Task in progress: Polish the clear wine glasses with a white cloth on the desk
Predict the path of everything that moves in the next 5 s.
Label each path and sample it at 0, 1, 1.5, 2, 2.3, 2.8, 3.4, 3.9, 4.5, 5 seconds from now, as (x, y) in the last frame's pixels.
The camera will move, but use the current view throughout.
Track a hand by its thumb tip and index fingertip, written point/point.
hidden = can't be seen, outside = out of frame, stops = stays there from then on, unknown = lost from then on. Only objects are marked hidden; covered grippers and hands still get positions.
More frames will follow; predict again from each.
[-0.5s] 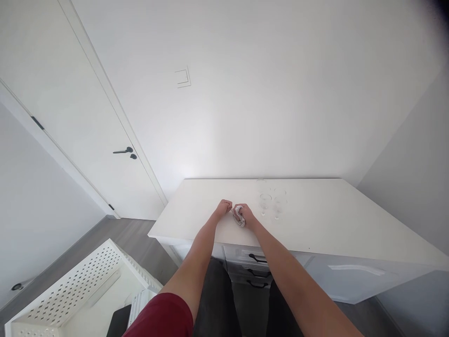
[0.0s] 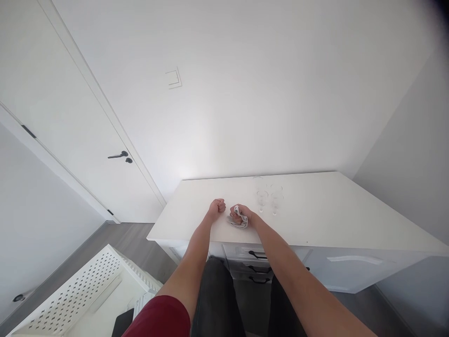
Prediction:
white cloth: (238, 218) (245, 224) (242, 227) (285, 248) (272, 238) (254, 223) (236, 208) stops
cluster of clear wine glasses: (267, 197) (267, 197) (267, 197) (267, 197) (267, 197) (268, 194) (263, 192) (222, 194) (195, 195) (195, 195)
left hand: (222, 207)/(218, 206) (223, 209)/(218, 206) (224, 211)/(219, 209) (237, 216)/(239, 217) (254, 215)/(251, 202) (263, 211)/(264, 200) (263, 207)/(262, 203) (224, 211)/(224, 203) (200, 210)/(202, 201) (200, 211)/(201, 202)
right hand: (236, 215)/(237, 214) (235, 219)/(237, 217) (235, 220)/(235, 217) (270, 241)/(269, 243) (283, 216)/(282, 211) (270, 211)/(270, 203) (266, 208)/(266, 205) (230, 208)/(231, 203) (202, 207)/(204, 202) (208, 211)/(209, 201)

